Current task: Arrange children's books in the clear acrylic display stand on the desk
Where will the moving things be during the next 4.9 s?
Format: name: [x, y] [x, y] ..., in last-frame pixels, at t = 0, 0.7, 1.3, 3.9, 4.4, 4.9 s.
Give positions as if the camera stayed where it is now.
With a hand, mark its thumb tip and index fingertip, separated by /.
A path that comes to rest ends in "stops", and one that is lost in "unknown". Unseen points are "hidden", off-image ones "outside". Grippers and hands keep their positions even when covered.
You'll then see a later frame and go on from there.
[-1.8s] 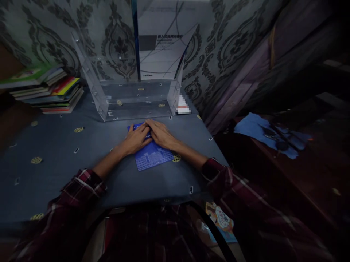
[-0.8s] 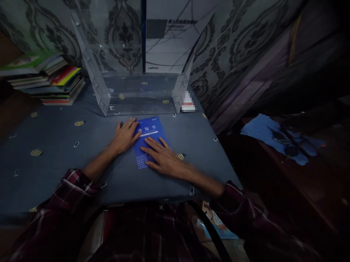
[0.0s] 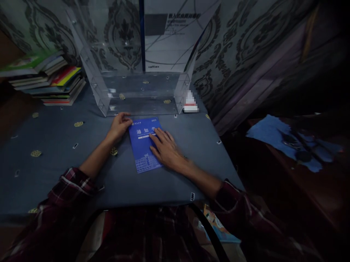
dark blue notice booklet: [149, 143] [151, 140] [160, 122] [177, 28] [171, 34] [170, 35]
left hand: [133, 121]/[131, 116] [142, 128]/[141, 126] [151, 134]/[150, 135] [151, 38]/[155, 35] [146, 41]/[146, 45] [147, 44]/[146, 50]
right hand: [150, 146]/[148, 135] [162, 134]/[164, 135] [183, 120]/[184, 131] [206, 18]/[196, 31] [195, 40]/[194, 47] [194, 40]/[192, 46]

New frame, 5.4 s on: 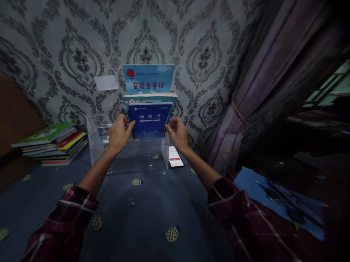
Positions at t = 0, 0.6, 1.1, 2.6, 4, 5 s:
left hand: [134, 121]/[129, 124] [134, 116]/[129, 124] [134, 115]/[131, 124] [135, 121]/[133, 124] [135, 122]/[134, 122] [130, 136]/[127, 124]
right hand: [165, 125]/[168, 124] [165, 122]/[165, 124] [165, 122]/[165, 119] [165, 125]/[164, 122] [165, 126]/[165, 121] [161, 153]/[159, 144]

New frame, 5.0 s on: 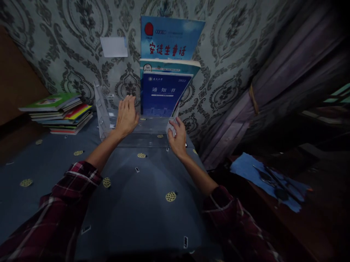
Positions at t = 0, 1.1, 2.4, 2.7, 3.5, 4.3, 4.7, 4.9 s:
green Journey to the West picture book: [51, 102] [49, 102] [42, 122] [52, 134] [74, 160] [130, 179] [147, 185] [148, 185]
left hand: [139, 110]/[137, 97] [59, 113]/[54, 102] [60, 130]/[61, 128] unknown
right hand: [169, 130]/[168, 122] [150, 161]/[146, 158] [150, 162]/[145, 159] [149, 162]/[145, 159] [149, 163]/[145, 159] [151, 157]/[148, 154] [138, 176]/[129, 170] [139, 179]/[134, 166]

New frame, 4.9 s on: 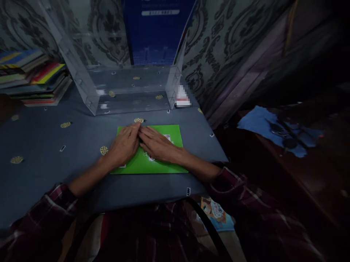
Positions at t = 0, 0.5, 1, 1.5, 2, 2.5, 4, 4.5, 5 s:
green Journey to the West picture book: [150, 149] [150, 149] [150, 149] [150, 149] [150, 149] [150, 149] [150, 120] [141, 146] [144, 146]
left hand: [137, 136]/[142, 124] [135, 138]/[132, 126] [132, 135]/[130, 131] [135, 137]/[138, 131] [144, 151]/[143, 136] [148, 173]/[147, 147] [108, 127]/[112, 133] [127, 141]/[121, 149] [120, 127]/[122, 127]
right hand: [139, 144]/[132, 133] [161, 139]/[162, 122] [162, 136]/[159, 121] [167, 143]/[165, 126] [156, 164]/[152, 144] [156, 155]/[151, 137] [172, 129]/[165, 124] [155, 136]/[157, 134] [157, 136]/[161, 134]

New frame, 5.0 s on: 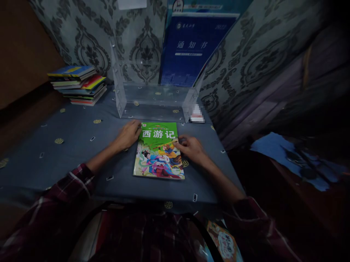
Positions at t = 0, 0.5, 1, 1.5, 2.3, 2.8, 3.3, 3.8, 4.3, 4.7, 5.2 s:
left hand: [141, 130]/[141, 130] [142, 131]/[146, 126] [143, 131]/[145, 128] [143, 131]/[145, 128] [173, 140]/[176, 136] [177, 181]/[183, 164] [177, 176]/[181, 161] [176, 170]/[180, 158] [177, 170]/[180, 156] [179, 170]/[181, 157] [175, 168]/[177, 160]
right hand: [171, 142]/[175, 142] [143, 134]/[139, 123] [161, 135]/[160, 124] [172, 129]/[168, 121] [175, 123]/[171, 119] [172, 126]/[169, 121] [175, 125]/[170, 120] [176, 125]/[170, 121] [178, 123]/[173, 121] [180, 138]/[173, 137] [186, 173]/[177, 166]

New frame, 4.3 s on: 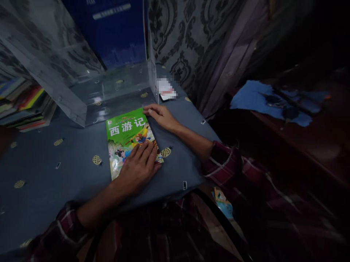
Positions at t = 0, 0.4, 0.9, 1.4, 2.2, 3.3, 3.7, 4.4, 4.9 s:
green Journey to the West picture book: [132, 141] [132, 141] [132, 141] [132, 141] [132, 141] [132, 141] [126, 142] [116, 150] [111, 145]
left hand: [159, 165]/[158, 148] [160, 165]/[158, 149] [152, 167]/[155, 155] [128, 142]/[136, 141] [121, 139]/[125, 134] [121, 131]/[115, 123] [128, 136]/[126, 129] [119, 182]/[134, 175] [135, 153]/[132, 140]
right hand: [146, 111]/[141, 111] [151, 129]/[144, 130] [166, 166]/[155, 163] [125, 202]/[110, 194] [142, 150]/[138, 136] [139, 120]/[135, 115] [143, 115]/[136, 113] [139, 117]/[138, 119] [140, 123]/[139, 123]

